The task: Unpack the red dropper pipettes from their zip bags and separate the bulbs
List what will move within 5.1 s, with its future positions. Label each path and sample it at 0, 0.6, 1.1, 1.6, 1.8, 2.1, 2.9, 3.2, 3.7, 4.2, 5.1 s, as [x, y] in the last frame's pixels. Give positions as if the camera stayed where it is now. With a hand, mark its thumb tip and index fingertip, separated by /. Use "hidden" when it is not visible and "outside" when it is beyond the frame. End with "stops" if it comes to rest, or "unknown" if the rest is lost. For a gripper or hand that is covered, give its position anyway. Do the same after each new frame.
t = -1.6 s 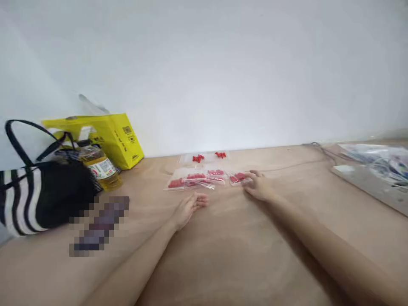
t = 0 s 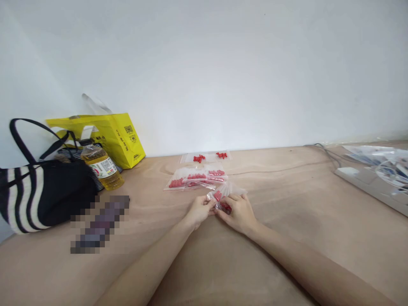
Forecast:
left hand: [220, 199]/[216, 204] [223, 198]/[218, 204] [226, 202]/[220, 206] [224, 201]/[220, 205] [222, 200]/[222, 204] [221, 201]/[222, 204] [222, 200]/[222, 204] [220, 200]/[223, 204] [222, 201]/[223, 207] [222, 202]/[223, 209] [207, 200]/[205, 194]
right hand: [219, 209]/[220, 206] [224, 203]/[224, 206] [225, 201]/[225, 205] [226, 200]/[226, 203] [225, 201]/[225, 205] [220, 205]/[218, 199] [223, 202]/[223, 200] [222, 202]/[218, 202] [225, 200]/[225, 205] [231, 196]/[228, 202] [237, 195]/[239, 199]

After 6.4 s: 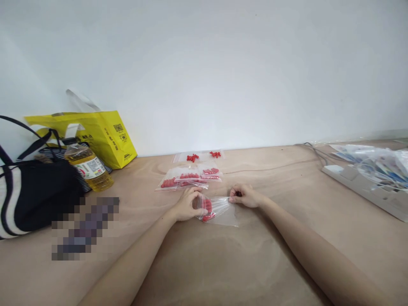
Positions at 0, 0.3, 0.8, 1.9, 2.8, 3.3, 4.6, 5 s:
clear zip bag: [218, 210] [216, 208] [215, 209] [238, 193] [241, 204] [235, 211] [238, 205] [244, 188]
bunch of red-bulb droppers: [210, 208] [209, 209] [209, 210] [237, 196] [238, 208] [230, 216] [206, 207] [199, 204]
left hand: [206, 213]/[204, 203] [205, 203]/[201, 203] [204, 204]/[199, 205] [194, 201]/[191, 201] [210, 195]/[211, 193] [223, 218]/[223, 211] [205, 210]/[205, 212] [199, 208]/[199, 199]
right hand: [229, 201]/[233, 199] [228, 195]/[231, 198] [230, 192]/[234, 196] [251, 179]/[252, 182] [252, 187]/[255, 195] [244, 191]/[245, 199] [249, 200]/[248, 195] [250, 180]/[252, 174]

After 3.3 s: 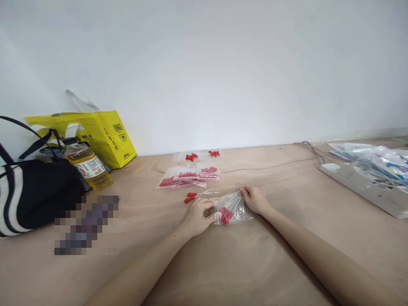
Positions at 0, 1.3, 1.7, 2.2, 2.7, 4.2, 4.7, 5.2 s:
clear zip bag: [232, 208] [235, 202] [241, 186] [239, 176] stops
clear zip bag: hidden hidden hidden hidden hidden [202, 173] [204, 191] [194, 198]
bunch of red-bulb droppers: [228, 213] [204, 205] [197, 202] [198, 201] [213, 197] [223, 189] [221, 185] [222, 183]
bunch of red-bulb droppers: hidden hidden hidden hidden hidden [208, 171] [204, 198] [206, 203]
left hand: [220, 216]/[221, 209] [203, 208]/[203, 210] [197, 206]/[197, 198] [200, 204]/[201, 194] [218, 201]/[210, 199] [202, 170]/[204, 170] [195, 209]/[196, 207] [209, 212]/[206, 222]
right hand: [241, 189]/[242, 197] [246, 198]/[245, 193] [247, 179]/[249, 172] [243, 182]/[239, 181] [222, 196]/[222, 197] [223, 194]/[224, 190] [216, 202]/[214, 205] [215, 202]/[212, 203]

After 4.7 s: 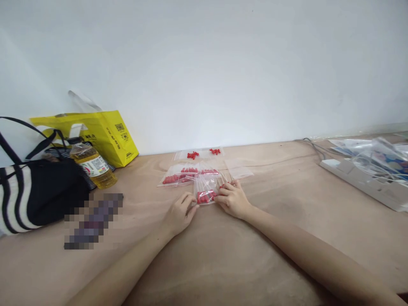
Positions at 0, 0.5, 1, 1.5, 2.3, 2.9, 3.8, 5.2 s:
clear zip bag: [206, 188] [197, 194] [191, 207] [191, 209] [192, 209] [192, 211] [195, 210] [195, 210]
bunch of red-bulb droppers: [206, 195] [208, 199] [204, 212] [206, 213] [207, 213] [208, 213] [210, 214] [201, 210]
left hand: [198, 205]/[198, 204] [211, 208]/[209, 217] [208, 203]/[208, 207] [212, 202]/[208, 208] [209, 200]/[208, 206] [206, 203]/[209, 208] [206, 205]/[208, 208] [202, 221]/[202, 196]
right hand: [218, 199]/[216, 202] [217, 198]/[214, 200] [209, 209]/[212, 212] [214, 205]/[216, 212] [213, 204]/[215, 211] [216, 204]/[215, 209] [217, 204]/[218, 205] [211, 207]/[206, 204]

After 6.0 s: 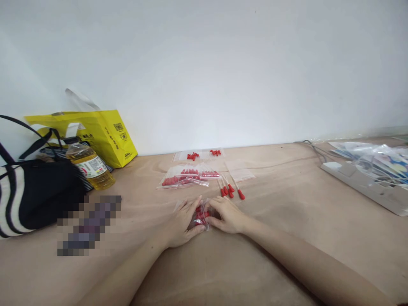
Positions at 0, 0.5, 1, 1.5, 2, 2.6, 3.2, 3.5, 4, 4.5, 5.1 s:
few red-bulb droppers: [206, 212] [206, 212] [208, 210] [218, 203] [241, 184] [234, 190] [232, 189] [232, 189] hidden hidden hidden
bunch of red-bulb droppers: [200, 218] [200, 218] [201, 218] [202, 219] [202, 217] [202, 217] [206, 218] [207, 218] [209, 217] [216, 215] [219, 211]
right hand: [207, 221]/[204, 213] [206, 226]/[202, 214] [206, 216]/[206, 214] [220, 204]/[217, 201] [244, 186]/[239, 183] [241, 192]/[231, 189] [228, 206]/[226, 207] [217, 216]/[216, 212] [209, 228]/[208, 216] [219, 224]/[217, 215] [223, 217]/[220, 213]

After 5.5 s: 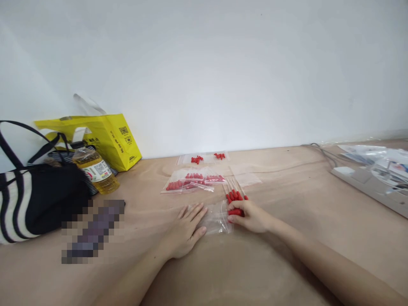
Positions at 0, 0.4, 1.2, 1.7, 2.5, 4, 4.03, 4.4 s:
clear zip bag: [211, 218] [212, 218] [214, 218] [214, 218] [234, 185] [259, 182] stops
bunch of red-bulb droppers: [235, 194] [235, 194] [235, 194] [235, 194] [235, 194] [244, 196] stops
bunch of red-bulb droppers: [234, 212] [240, 204] [228, 196] [226, 196] [226, 196] [231, 195] [231, 195] [228, 196]
left hand: [206, 229]/[209, 210] [206, 229]/[209, 210] [206, 228]/[208, 210] [206, 229]/[208, 210] [204, 225]/[204, 204] [231, 196]/[233, 190] [230, 194]/[232, 189] [213, 184]/[216, 183]
right hand: [230, 219]/[230, 217] [236, 207]/[234, 207] [238, 197]/[235, 192] [243, 191]/[241, 192] [254, 182]/[254, 187] [244, 190]/[238, 188] [245, 189]/[238, 187] [239, 195]/[238, 191]

